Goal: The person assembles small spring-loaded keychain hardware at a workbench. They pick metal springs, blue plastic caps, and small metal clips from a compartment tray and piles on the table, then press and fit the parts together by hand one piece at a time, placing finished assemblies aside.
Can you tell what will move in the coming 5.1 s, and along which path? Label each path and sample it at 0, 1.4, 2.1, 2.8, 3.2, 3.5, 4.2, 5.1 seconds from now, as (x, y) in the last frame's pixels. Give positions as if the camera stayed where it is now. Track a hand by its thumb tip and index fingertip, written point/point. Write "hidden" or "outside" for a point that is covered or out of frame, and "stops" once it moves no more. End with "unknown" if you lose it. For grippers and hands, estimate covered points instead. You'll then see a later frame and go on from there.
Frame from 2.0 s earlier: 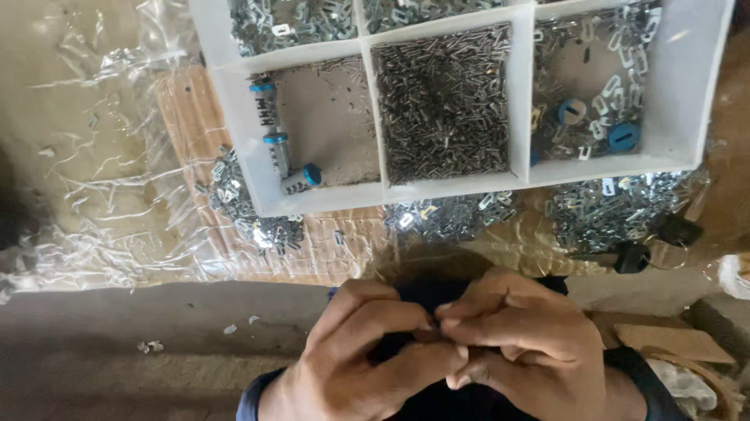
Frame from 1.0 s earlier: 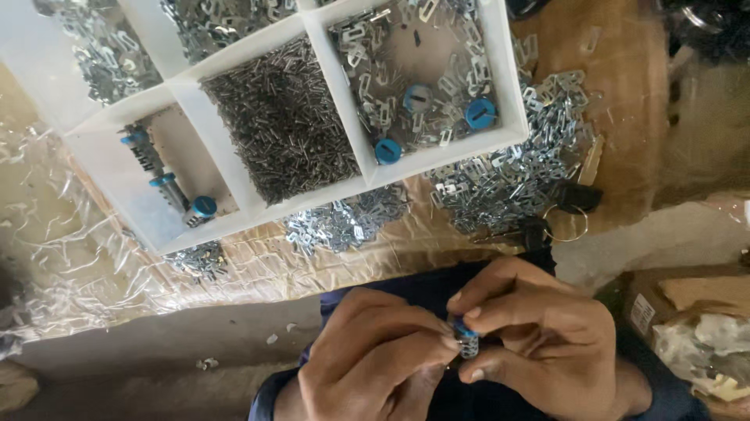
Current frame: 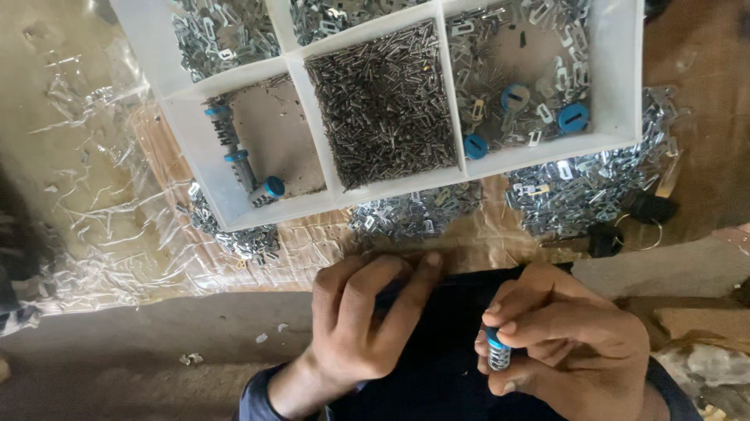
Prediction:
blue-capped lock cylinder: (498, 349) (426, 333) (447, 347) (488, 344) (510, 345) (498, 376) (563, 373) (517, 371)
left hand: (425, 271)/(436, 253) (341, 291)/(312, 266) (348, 297)/(320, 264) (315, 309)/(302, 302) (494, 350)/(504, 355) (483, 392)/(480, 327) (491, 286)/(501, 272) (502, 385)/(499, 319)
right hand: (488, 371)/(502, 331) (432, 351)/(423, 303) (448, 371)/(447, 324) (492, 368)/(495, 315) (516, 365)/(513, 319) (510, 404)/(501, 374) (561, 384)/(577, 353) (522, 391)/(525, 346)

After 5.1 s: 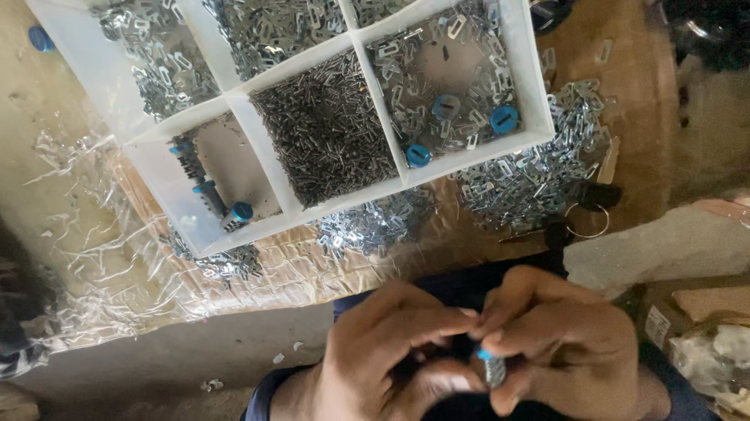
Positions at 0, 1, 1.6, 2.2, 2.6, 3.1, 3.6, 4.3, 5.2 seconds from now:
blue-capped lock cylinder: (492, 364) (471, 329) (684, 291) (415, 336) hidden hidden hidden hidden hidden
blue-capped lock cylinder: (189, 160) (189, 160) (189, 160) (189, 160) (189, 160) hidden hidden hidden (357, 109)
black-headed keys on a ring: (581, 214) (581, 214) (582, 208) (365, 369) hidden hidden hidden hidden hidden
left hand: (471, 378)/(465, 315) (464, 342)/(450, 350) (568, 254)/(565, 211) (370, 396)/(332, 380) (187, 378)/outside (199, 332)/(173, 348) (174, 270)/(117, 277) (191, 281)/(141, 306) (321, 137)/(311, 112)
right hand: (500, 383)/(497, 338) (483, 358)/(481, 314) (672, 315)/(667, 291) (430, 341)/(420, 309) (351, 312)/(339, 268) (230, 124)/(226, 118) (270, 215)/(279, 209) (232, 222)/(257, 209) (391, 119)/(359, 52)

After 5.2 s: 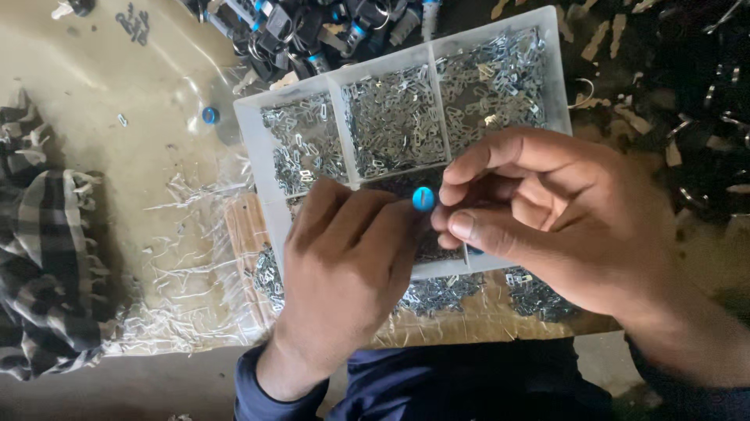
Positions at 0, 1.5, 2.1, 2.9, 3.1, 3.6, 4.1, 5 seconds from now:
blue-capped lock cylinder: (423, 201) (471, 205) (474, 223) (472, 222) (468, 217) (475, 214) (468, 232) (468, 236)
left hand: (409, 229)/(409, 213) (412, 246)/(423, 216) (442, 234)/(419, 217) (418, 211)/(406, 199) (420, 217)/(414, 196) (438, 230)/(426, 214) (424, 244)/(408, 226) (422, 243)/(402, 221)
right hand: (471, 233)/(456, 187) (487, 216)/(467, 176) (478, 237)/(468, 188) (474, 237)/(468, 191) (476, 232)/(470, 186) (480, 230)/(470, 185) (477, 245)/(469, 202) (468, 256)/(465, 211)

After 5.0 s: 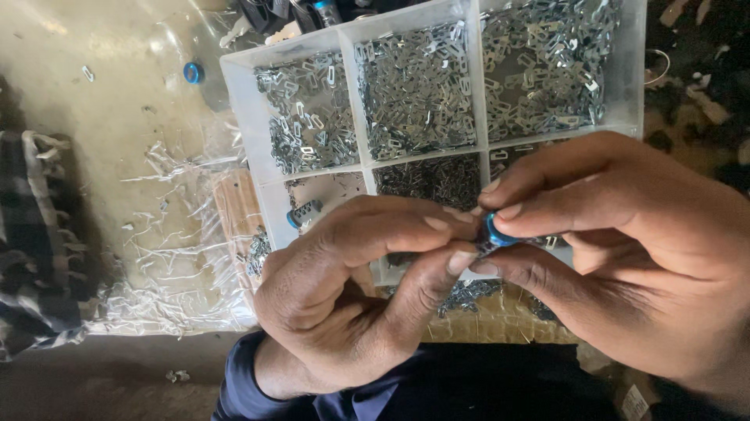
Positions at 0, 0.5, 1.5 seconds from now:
left hand: (452, 252)/(429, 226) (481, 245)/(440, 214) (449, 256)/(429, 237)
right hand: (501, 266)/(507, 216) (499, 261)/(497, 220) (508, 257)/(496, 226)

